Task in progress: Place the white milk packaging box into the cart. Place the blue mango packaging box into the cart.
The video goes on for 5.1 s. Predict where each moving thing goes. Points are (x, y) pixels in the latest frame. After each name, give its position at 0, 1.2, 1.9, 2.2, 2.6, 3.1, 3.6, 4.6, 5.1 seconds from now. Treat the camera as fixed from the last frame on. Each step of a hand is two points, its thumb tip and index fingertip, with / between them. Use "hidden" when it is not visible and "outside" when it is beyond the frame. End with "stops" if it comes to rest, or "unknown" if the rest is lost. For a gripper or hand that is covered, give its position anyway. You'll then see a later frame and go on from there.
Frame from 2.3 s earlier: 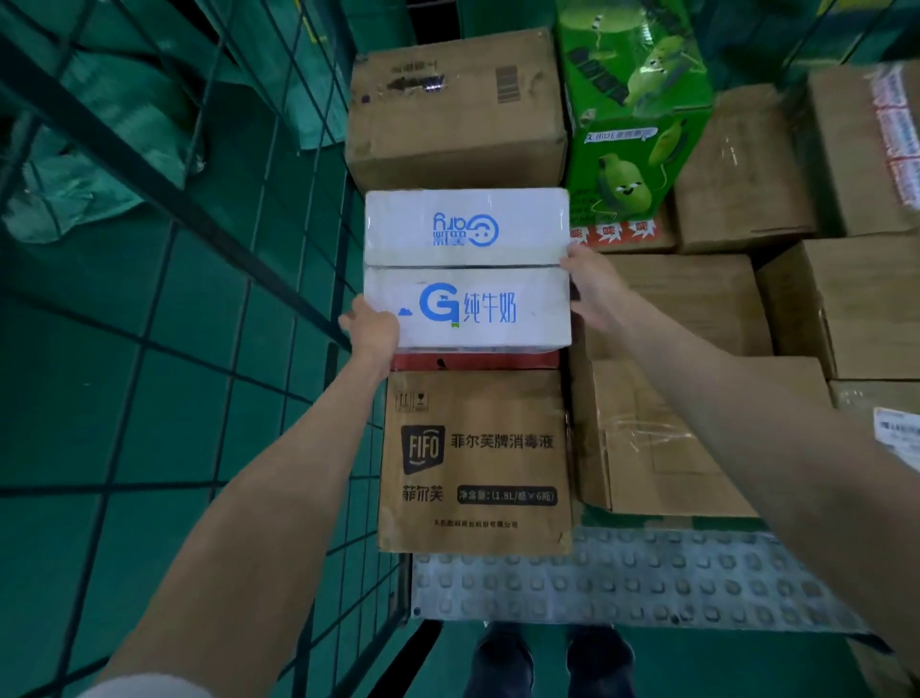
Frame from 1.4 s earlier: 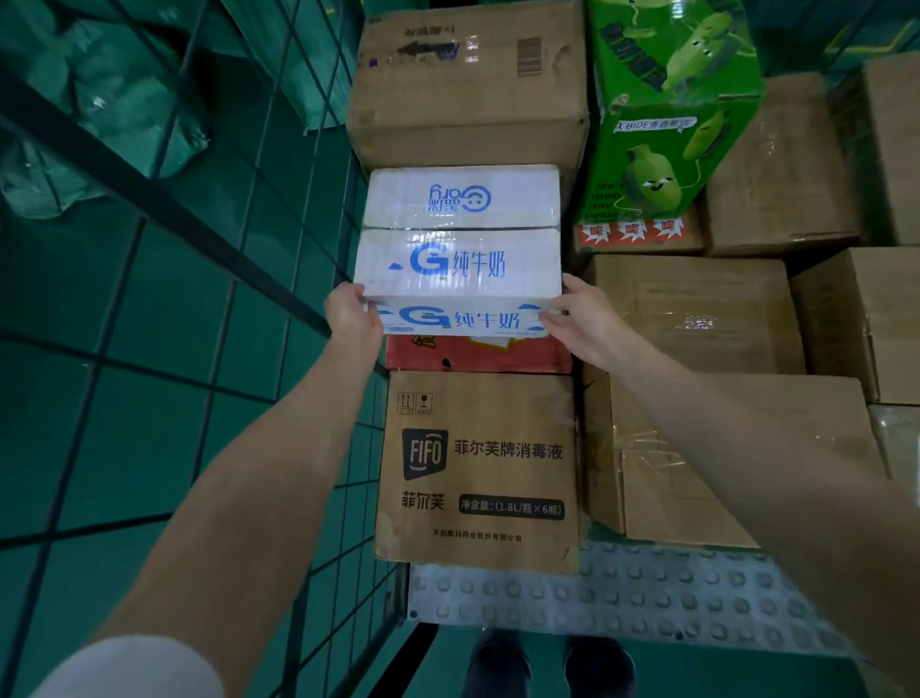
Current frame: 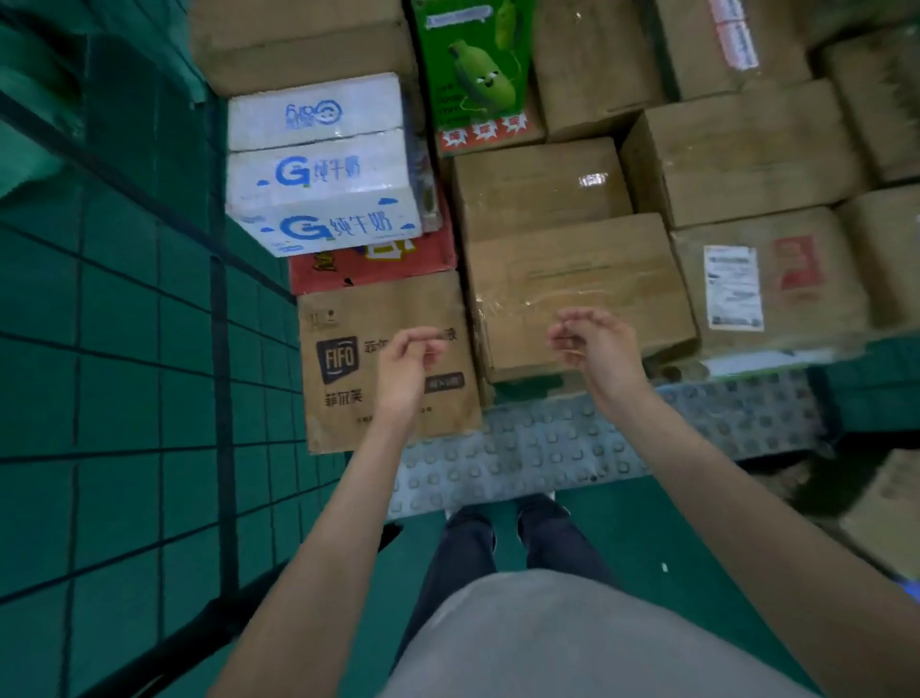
blue mango box: hidden (888, 630) (888, 630) (888, 630) (888, 630) (891, 641) outside (919, 515) (705, 392)
left hand: (420, 343)/(440, 336) outside outside outside outside outside/(898, 607) outside (859, 530)/(860, 531) (618, 422)/(633, 417)
right hand: (569, 329)/(557, 320) outside outside outside outside outside/(908, 683) outside outside (863, 455)/(860, 436)

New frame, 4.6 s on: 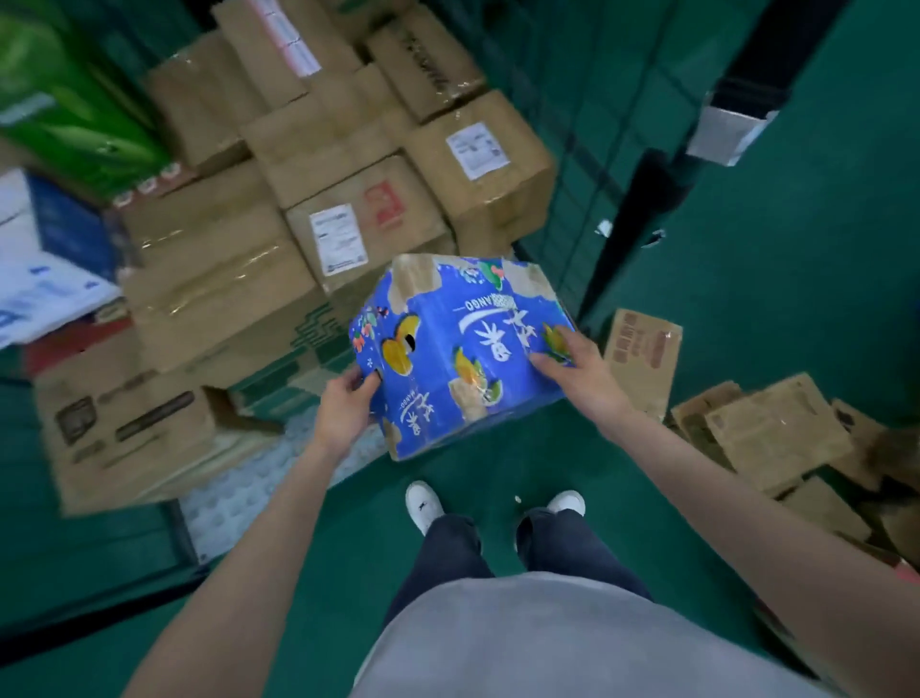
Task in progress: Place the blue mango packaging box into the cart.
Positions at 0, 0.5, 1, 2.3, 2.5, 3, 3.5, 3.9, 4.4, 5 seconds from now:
blue mango box: (460, 350) (289, 319) (199, 304) (82, 352) (93, 354) (101, 353) (80, 362) stops
left hand: (375, 377)/(387, 378) (137, 368)/(185, 361) (23, 329)/(82, 331) outside outside outside outside/(24, 425) (99, 409)/(112, 410) (336, 422)/(341, 428) (551, 380)/(564, 389)
right hand: (526, 359)/(548, 331) (324, 319)/(364, 308) (185, 248)/(221, 247) (13, 324)/(39, 309) (43, 342)/(70, 320) (70, 358)/(84, 328) (63, 345)/(60, 336) (208, 384)/(197, 377) (489, 507)/(484, 492) (667, 501)/(667, 488)

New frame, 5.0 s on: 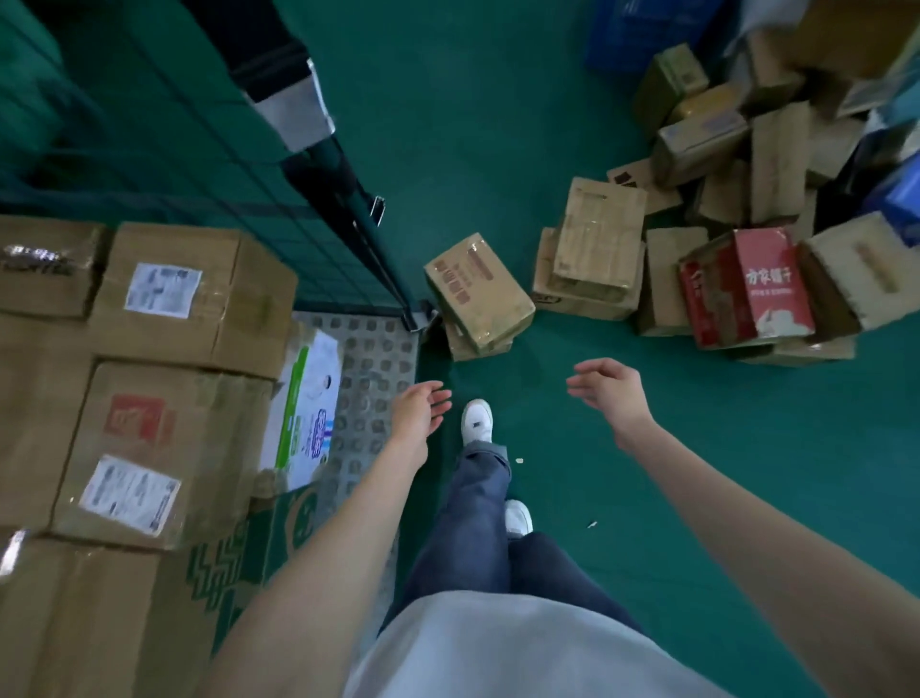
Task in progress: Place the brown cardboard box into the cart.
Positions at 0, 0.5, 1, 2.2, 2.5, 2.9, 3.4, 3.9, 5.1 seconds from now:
brown box with red lettering and green fruit drawing: (479, 291) (479, 291) (479, 285) (524, 316) (439, 362) (181, 556) outside outside outside
left hand: (428, 392)/(444, 387) (440, 305)/(444, 299) (466, 316)/(462, 319) (459, 328)/(457, 310) (374, 406)/(345, 399) (154, 641)/(115, 622) outside outside outside
right hand: (588, 381)/(578, 373) (569, 292)/(564, 283) (523, 309)/(532, 296) (572, 299)/(564, 311) (486, 318)/(479, 311) (248, 513)/(270, 468) outside outside outside

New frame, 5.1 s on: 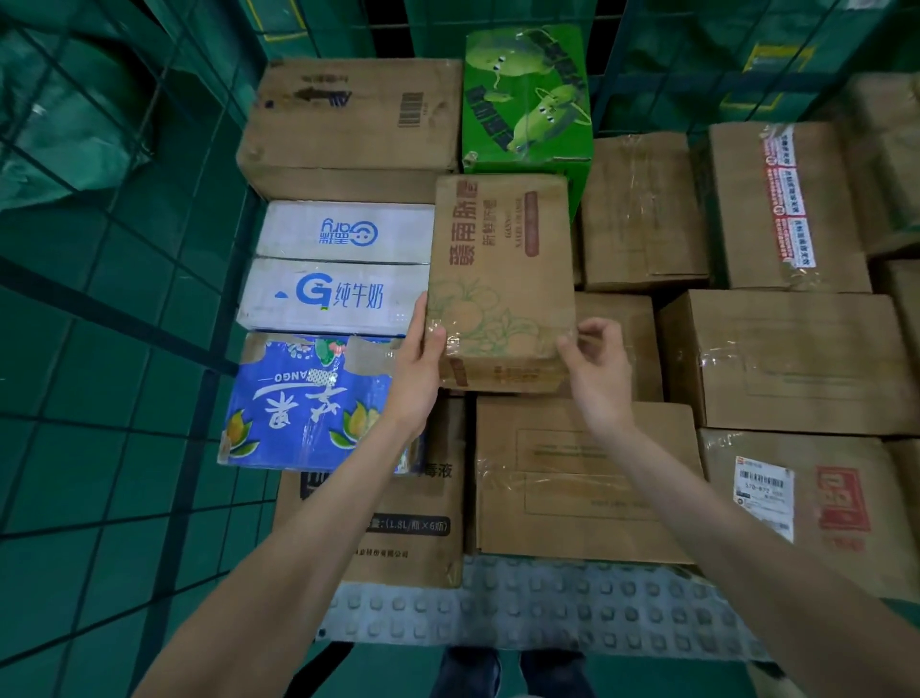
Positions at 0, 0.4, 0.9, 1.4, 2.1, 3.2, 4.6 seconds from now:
left hand: (438, 328)/(420, 296) (446, 348)/(431, 315) (442, 359)/(443, 335) (512, 513)/(538, 524) outside outside outside
right hand: (560, 337)/(573, 325) (548, 359)/(566, 317) (557, 366)/(574, 327) (666, 591)/(662, 585) outside outside outside

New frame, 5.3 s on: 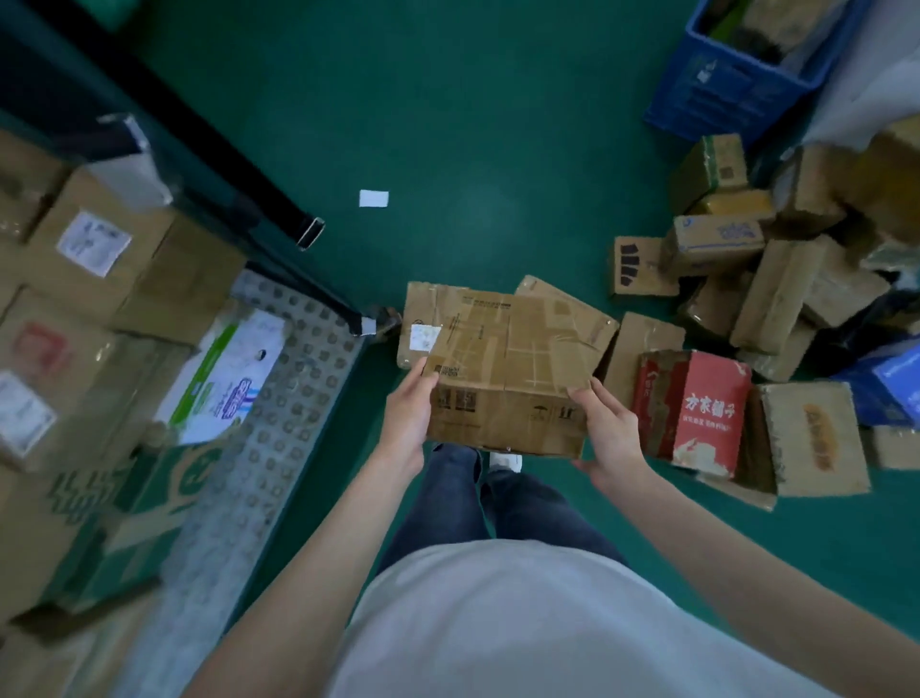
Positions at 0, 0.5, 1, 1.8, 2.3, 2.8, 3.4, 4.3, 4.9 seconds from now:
brown taped cardboard box: (507, 368) (352, 440) outside outside outside outside outside outside outside
left hand: (437, 371)/(439, 349) (281, 485)/(313, 483) outside outside outside outside outside outside outside
right hand: (571, 390)/(579, 371) (425, 435)/(426, 402) (73, 652)/(75, 590) outside outside outside outside outside outside

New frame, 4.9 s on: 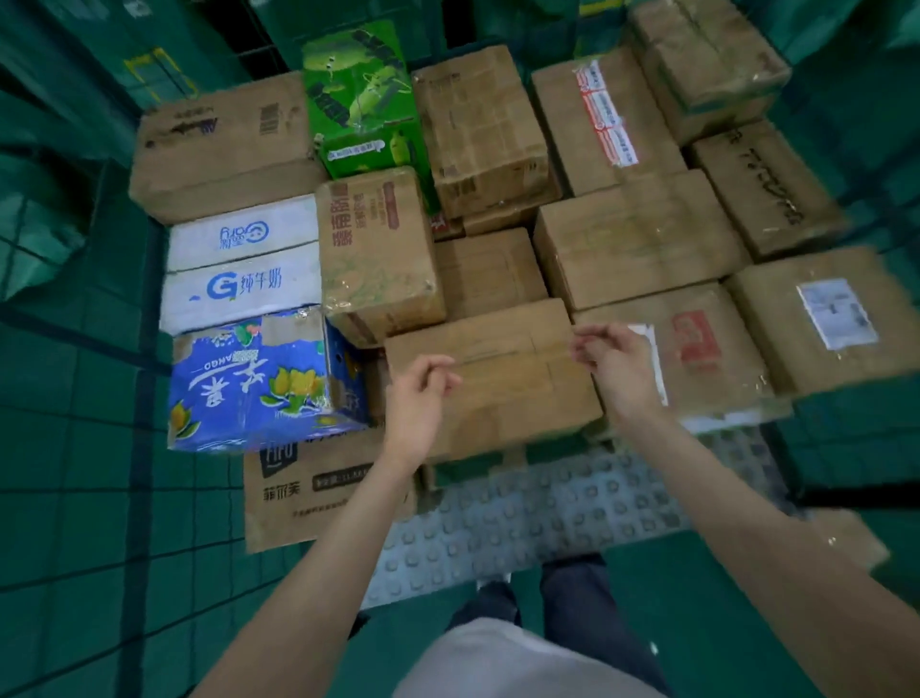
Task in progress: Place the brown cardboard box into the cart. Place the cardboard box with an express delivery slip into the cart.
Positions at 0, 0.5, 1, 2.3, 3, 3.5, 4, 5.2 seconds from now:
left hand: (434, 367)/(453, 366) (577, 507)/(600, 523) outside outside outside/(910, 619) outside outside outside/(735, 649)
right hand: (590, 345)/(577, 335) (739, 634)/(734, 611) outside outside outside outside outside outside

